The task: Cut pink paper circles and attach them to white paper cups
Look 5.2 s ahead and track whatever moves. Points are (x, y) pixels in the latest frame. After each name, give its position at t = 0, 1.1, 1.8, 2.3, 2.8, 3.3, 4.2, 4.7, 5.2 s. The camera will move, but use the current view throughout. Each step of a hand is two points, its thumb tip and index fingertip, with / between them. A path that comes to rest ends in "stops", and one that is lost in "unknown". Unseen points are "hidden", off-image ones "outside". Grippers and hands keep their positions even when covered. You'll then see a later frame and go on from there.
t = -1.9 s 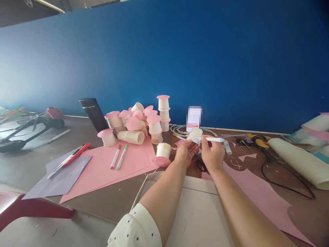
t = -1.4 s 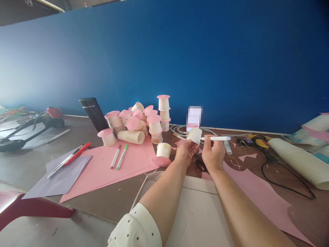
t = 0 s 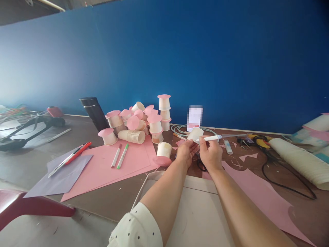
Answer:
white marker with light blue end: (209, 139) (210, 139) (215, 139) (209, 139) (208, 139) (208, 139) (215, 139) (212, 139) (218, 138)

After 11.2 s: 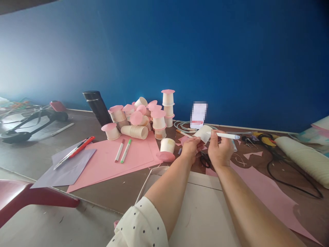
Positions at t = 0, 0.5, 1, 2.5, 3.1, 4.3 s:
white paper cup with pink circle: (204, 134) (204, 133) (205, 133) (205, 134) (205, 134) (198, 127)
left hand: (201, 137)/(202, 137) (201, 138)/(203, 137) (202, 137)/(203, 137) (203, 138)/(204, 139) (203, 138)/(204, 137) (194, 135)/(196, 134)

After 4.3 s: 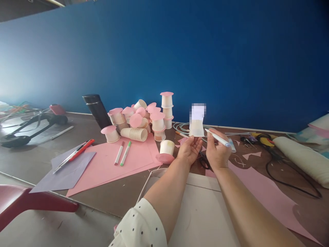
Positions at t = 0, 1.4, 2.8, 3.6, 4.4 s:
white paper cup with pink circle: (196, 129) (205, 130) (193, 131) stops
white marker with light blue end: (218, 138) hidden (214, 141) (212, 140) (212, 139)
left hand: (193, 136)/(195, 135) (197, 135)/(199, 135) (185, 130)/(194, 131) stops
right hand: (210, 133)/(209, 129) (207, 138)/(210, 137) (203, 135)/(203, 134) (200, 136)/(200, 137) (200, 136)/(200, 135)

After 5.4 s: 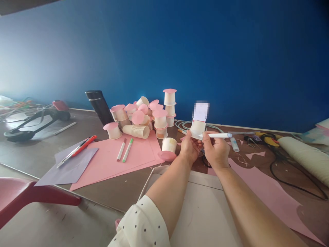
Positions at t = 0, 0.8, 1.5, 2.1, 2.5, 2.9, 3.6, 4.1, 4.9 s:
white marker with light blue end: (216, 135) (214, 136) (225, 136) stops
left hand: (189, 129)/(198, 131) (189, 130)/(199, 130) (203, 134)/(202, 134) (207, 136)/(205, 139) (206, 136)/(204, 142) (207, 136)/(205, 143) (208, 137)/(208, 144) stops
right hand: (204, 134)/(204, 134) (201, 135)/(201, 135) (215, 131)/(213, 128) (217, 130)/(214, 128) stops

